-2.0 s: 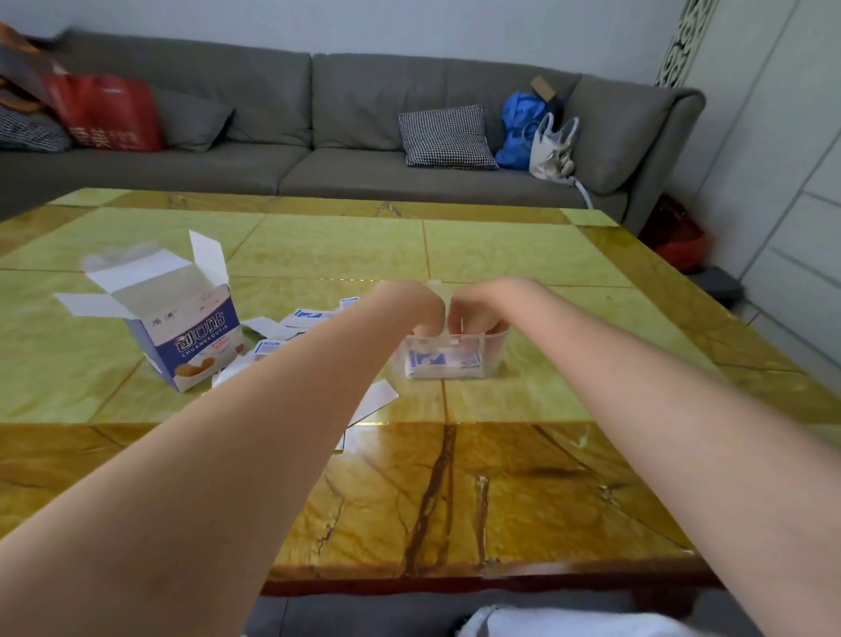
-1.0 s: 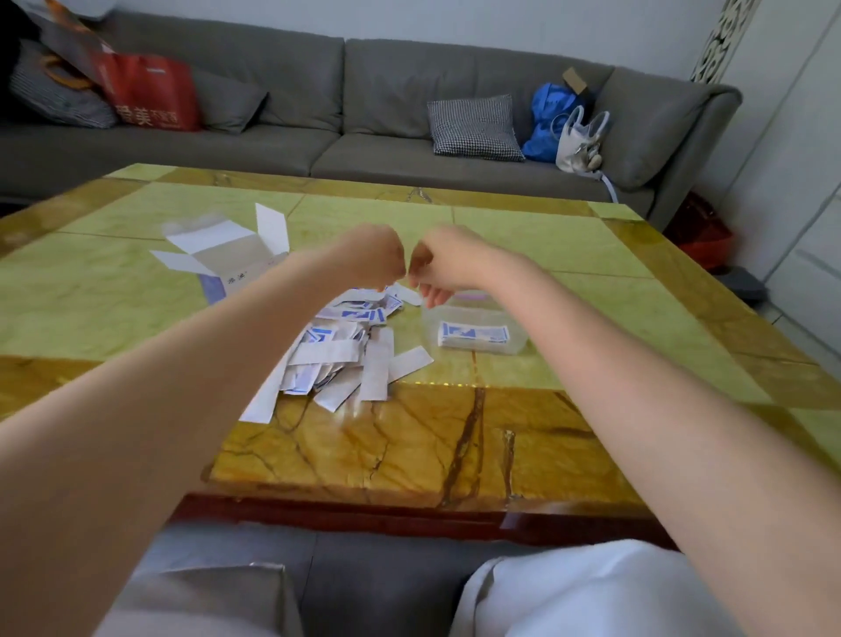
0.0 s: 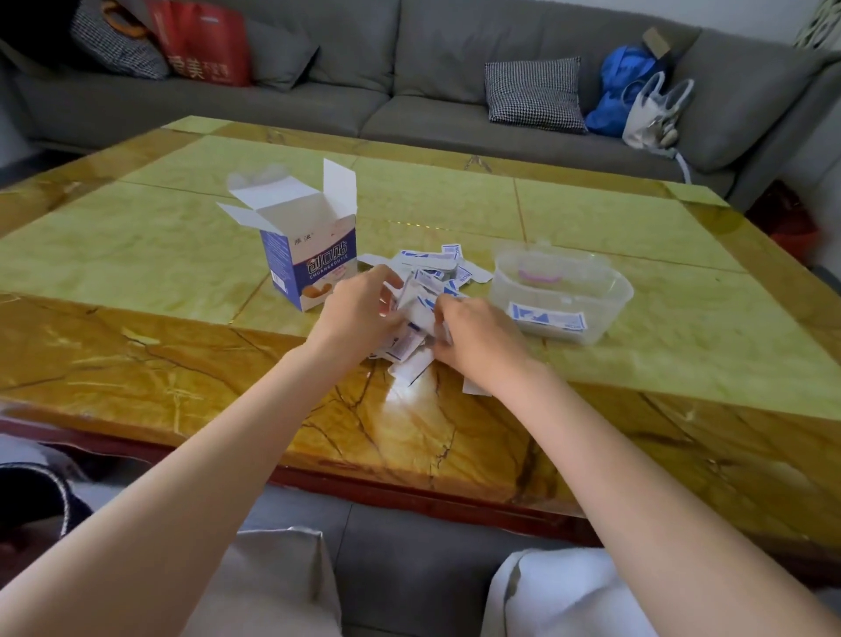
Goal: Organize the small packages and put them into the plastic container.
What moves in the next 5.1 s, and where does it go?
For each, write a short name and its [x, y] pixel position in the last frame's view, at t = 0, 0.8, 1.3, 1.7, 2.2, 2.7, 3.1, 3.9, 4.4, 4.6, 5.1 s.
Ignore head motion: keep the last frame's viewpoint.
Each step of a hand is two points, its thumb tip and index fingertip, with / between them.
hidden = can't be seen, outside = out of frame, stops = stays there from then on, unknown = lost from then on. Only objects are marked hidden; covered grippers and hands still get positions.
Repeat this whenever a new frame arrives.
bunch of blue-and-white bandage packets: [417, 309] [447, 300] [422, 328] [412, 311] [465, 282] [437, 290] [430, 327] [426, 312] [474, 271] [457, 280] [468, 274]
left hand: [405, 303]/[400, 276] [434, 304]/[434, 291] [415, 309]/[437, 302] [407, 286]/[425, 270] [432, 320]/[442, 315] [379, 283]/[385, 278] [369, 322]/[358, 319] [394, 323]/[387, 323] [370, 274]/[366, 280] [381, 280]/[385, 273] [436, 324]/[416, 313]
right hand: [430, 329]/[437, 311] [465, 286]/[467, 292] [456, 319]/[447, 310] [450, 304]/[437, 301] [480, 277]/[476, 268] [455, 292]/[444, 278] [445, 331]/[440, 338] [440, 300]/[433, 279] [469, 269]/[460, 278] [455, 278]/[434, 271] [462, 278]/[459, 266]

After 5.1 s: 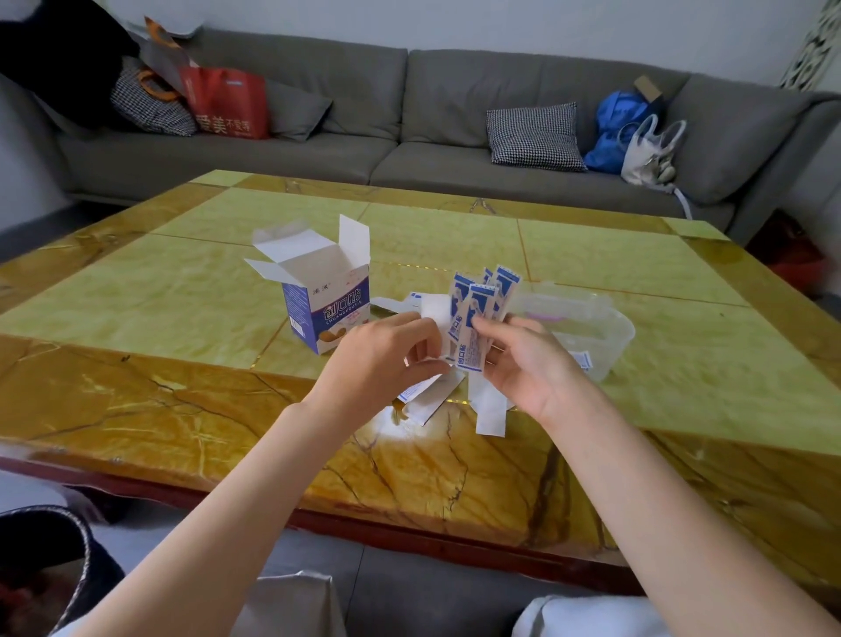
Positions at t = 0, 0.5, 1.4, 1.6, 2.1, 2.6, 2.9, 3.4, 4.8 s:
bunch of blue-and-white bandage packets: [476, 319] [451, 312] [490, 398] [503, 399] [532, 402] [533, 397] [582, 301] [569, 314] [550, 344]
left hand: [446, 367]/[427, 357] [408, 334]/[407, 326] [482, 406]/[476, 373] [481, 401]/[477, 380] [484, 384]/[489, 372] [484, 380]/[488, 378] [523, 288]/[520, 289] [529, 298]/[524, 303] [458, 288]/[455, 300]
right hand: [470, 323]/[466, 312] [464, 312]/[447, 310] [514, 390]/[481, 345] [519, 397]/[521, 384] [569, 394]/[546, 397] [565, 393]/[541, 392] [600, 299]/[605, 290] [597, 312]/[579, 318] [512, 302]/[494, 319]

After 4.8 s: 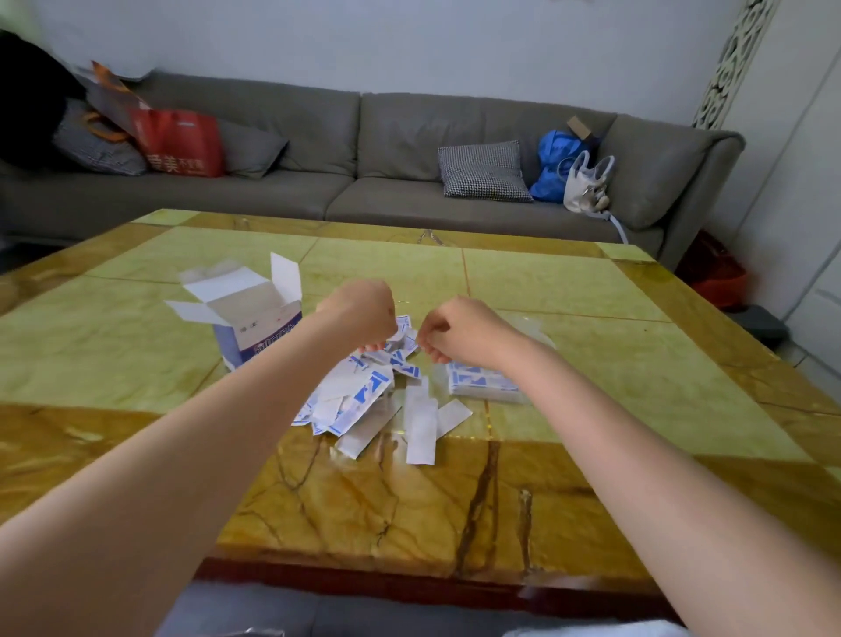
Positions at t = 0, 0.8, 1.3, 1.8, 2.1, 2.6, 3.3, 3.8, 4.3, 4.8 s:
bunch of blue-and-white bandage packets: hidden [365, 383] [382, 377] [362, 393] [375, 419] [383, 386] [391, 345] [369, 403] [375, 421] [374, 376]
left hand: [384, 320]/[384, 331] [349, 402]/[346, 378] [333, 393]/[323, 393] [343, 376]/[345, 361] [358, 410]/[330, 374] [314, 378]/[316, 373] [329, 370]/[334, 365] [335, 371]/[339, 357] [345, 397]/[335, 360] [346, 371]/[343, 384]
right hand: [434, 331]/[418, 349] [375, 371]/[375, 381] [388, 363]/[388, 351] [373, 387]/[358, 386] [387, 400]/[377, 398] [373, 382]/[379, 390] [390, 338]/[389, 336] [389, 389]/[374, 385] [392, 406]/[376, 404] [378, 361]/[368, 368]

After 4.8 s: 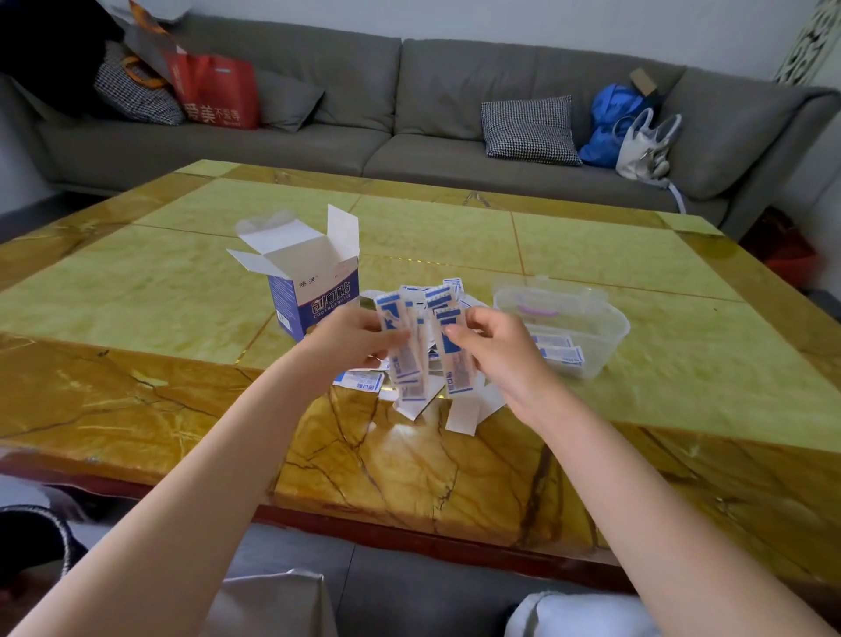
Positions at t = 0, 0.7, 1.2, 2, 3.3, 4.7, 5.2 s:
bunch of blue-and-white bandage packets: [440, 339] [444, 351] [441, 346] [466, 375] [481, 389] stops
left hand: [410, 332]/[406, 346] [437, 356]/[441, 344] [425, 329]/[416, 322] [463, 374]/[456, 355] [467, 392]/[470, 376] [444, 359]/[454, 341] [442, 360]/[452, 366]
right hand: [445, 324]/[436, 330] [441, 331]/[439, 329] [440, 329]/[440, 326] [485, 366]/[477, 364] [485, 393]/[493, 385] [515, 387]/[495, 378] [517, 381]/[477, 373]

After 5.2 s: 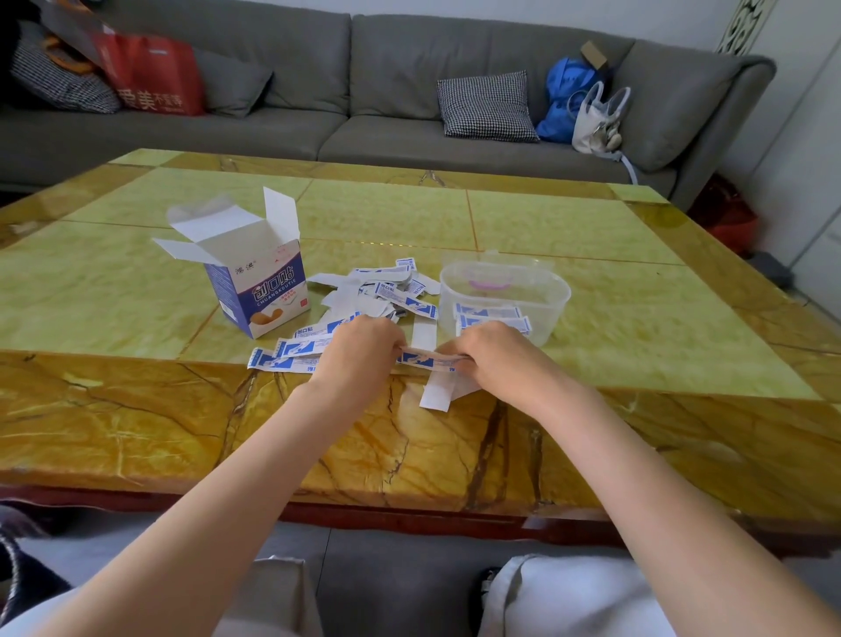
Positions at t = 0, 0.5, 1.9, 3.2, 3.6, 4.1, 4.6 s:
bunch of blue-and-white bandage packets: [430, 359] [502, 242] [506, 299] [490, 310] stops
bunch of blue-and-white bandage packets: hidden hidden hidden hidden [346, 322] [345, 317] [374, 314]
left hand: [390, 338]/[402, 344] [455, 236]/[458, 239] [465, 291]/[465, 293] [318, 333]/[318, 306] [331, 351]/[335, 326] [340, 319]/[336, 329] [346, 311]/[353, 307]
right hand: [465, 354]/[427, 349] [537, 237]/[544, 229] [525, 295]/[525, 307] [349, 311]/[342, 307] [371, 331]/[356, 319] [349, 294]/[347, 320] [382, 295]/[385, 291]

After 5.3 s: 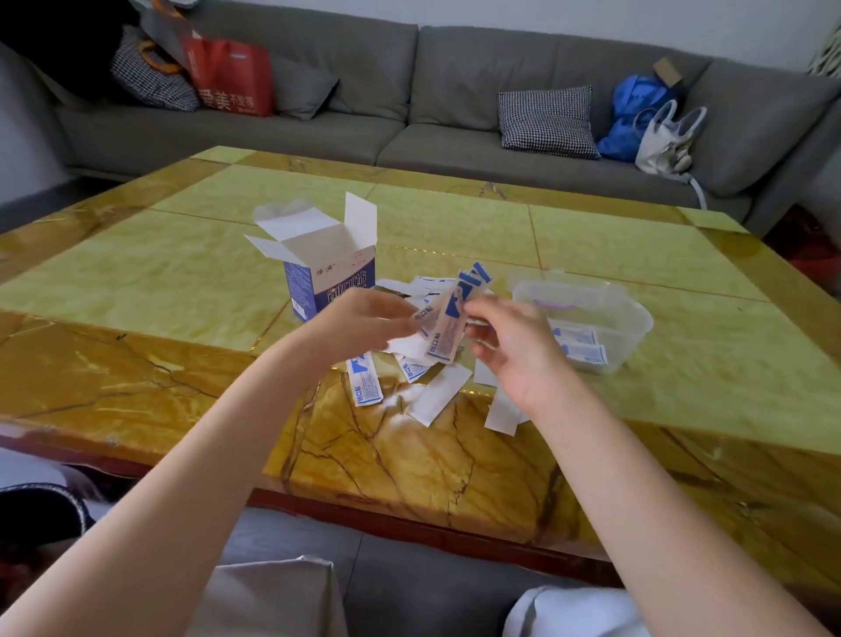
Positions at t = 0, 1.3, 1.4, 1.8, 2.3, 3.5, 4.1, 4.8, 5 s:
bunch of blue-and-white bandage packets: [452, 315] [546, 370] [559, 378] [585, 378] [550, 357] [565, 361] [512, 360] [502, 381] [501, 382]
left hand: [415, 319]/[422, 313] [548, 418]/[514, 373] [557, 410]/[536, 364] [512, 374]/[533, 352] [538, 376]/[536, 363] [486, 341]/[490, 347] [462, 370]/[441, 358] [448, 400]/[432, 366] [439, 403]/[430, 387]
right hand: [462, 307]/[461, 305] [561, 359]/[550, 362] [573, 369]/[562, 372] [589, 360]/[578, 357] [550, 338]/[546, 336] [553, 360]/[548, 365] [522, 363]/[514, 347] [512, 378]/[498, 374] [509, 381]/[495, 379]

